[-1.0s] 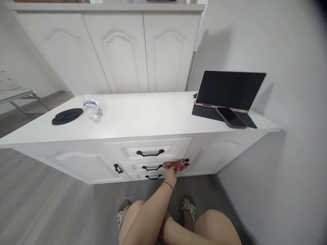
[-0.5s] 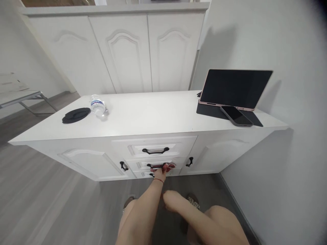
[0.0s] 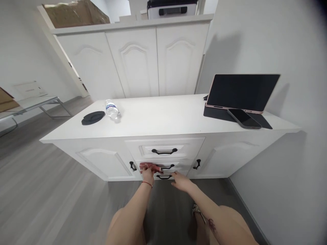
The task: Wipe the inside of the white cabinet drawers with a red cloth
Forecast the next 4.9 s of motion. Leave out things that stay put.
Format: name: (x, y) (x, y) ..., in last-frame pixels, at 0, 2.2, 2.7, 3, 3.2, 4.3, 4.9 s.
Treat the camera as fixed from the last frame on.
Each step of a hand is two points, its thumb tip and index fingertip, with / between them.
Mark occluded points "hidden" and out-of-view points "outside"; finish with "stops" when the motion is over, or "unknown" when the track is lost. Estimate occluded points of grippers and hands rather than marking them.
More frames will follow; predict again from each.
red cloth: (151, 167) (97, 225) (100, 212) (102, 203) (105, 194) (185, 177) (189, 178)
white drawer with black handle: (165, 148) (165, 165) (167, 183) (168, 195) (169, 200) (167, 198) (167, 197)
left hand: (153, 164)/(149, 165) (110, 210)/(112, 204) unknown
right hand: (173, 184)/(170, 176) (163, 175)/(164, 173) unknown

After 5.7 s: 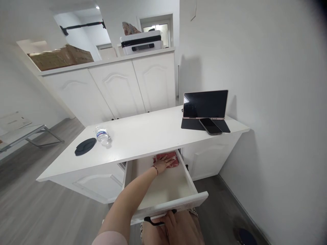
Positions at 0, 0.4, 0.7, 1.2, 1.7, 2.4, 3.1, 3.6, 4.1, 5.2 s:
red cloth: (168, 159) (167, 157) (160, 158) (153, 163) (145, 167) (150, 192) (171, 188) (167, 165) (146, 177) (125, 222)
left hand: (166, 165)/(175, 160) (167, 161)/(173, 155) (160, 163)/(167, 157) unknown
right hand: (160, 227)/(159, 220) (162, 228)/(160, 221) (162, 226)/(159, 221) (164, 226)/(159, 220) (165, 225)/(160, 220) (163, 224)/(160, 219) (164, 225)/(160, 223) (162, 226)/(159, 222) (163, 224)/(161, 220) (209, 198)/(201, 186)

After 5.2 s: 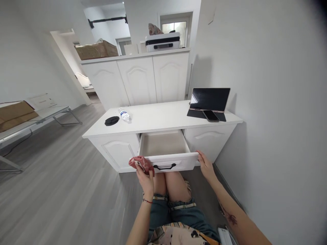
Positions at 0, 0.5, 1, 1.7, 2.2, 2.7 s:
red cloth: (142, 164) (170, 158) (189, 162) (155, 173) (135, 169) (152, 162)
left hand: (150, 169)/(136, 162) (171, 167)/(170, 154) (189, 172)/(195, 163) (157, 180)/(165, 173) (132, 177)/(143, 170) (151, 169)/(160, 162)
right hand: (200, 155)/(196, 151) (201, 153)/(195, 152) (200, 149)/(195, 153) (190, 150)/(191, 157) stops

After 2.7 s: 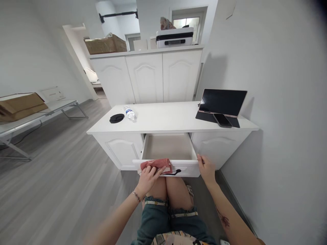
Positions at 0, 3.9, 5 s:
red cloth: (156, 165) (149, 198) (158, 163)
white drawer with black handle: (169, 167) (166, 140) (166, 140)
white drawer with black handle: hidden (167, 166) (167, 182)
left hand: (155, 173)/(165, 166) (153, 192)/(154, 188) (159, 168)/(157, 160)
right hand: (198, 156)/(201, 164) (168, 171)/(166, 171) (172, 188)/(169, 190)

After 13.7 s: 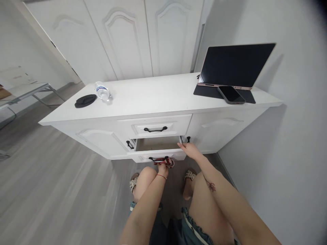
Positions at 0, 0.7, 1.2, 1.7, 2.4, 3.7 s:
red cloth: (166, 162) (153, 160) (143, 158) (153, 155) (171, 157) hidden
right hand: (178, 144)/(182, 152) (178, 145)/(182, 152) (177, 144)/(182, 152) (177, 144)/(182, 151) (177, 144)/(181, 151) (161, 160)/(161, 160)

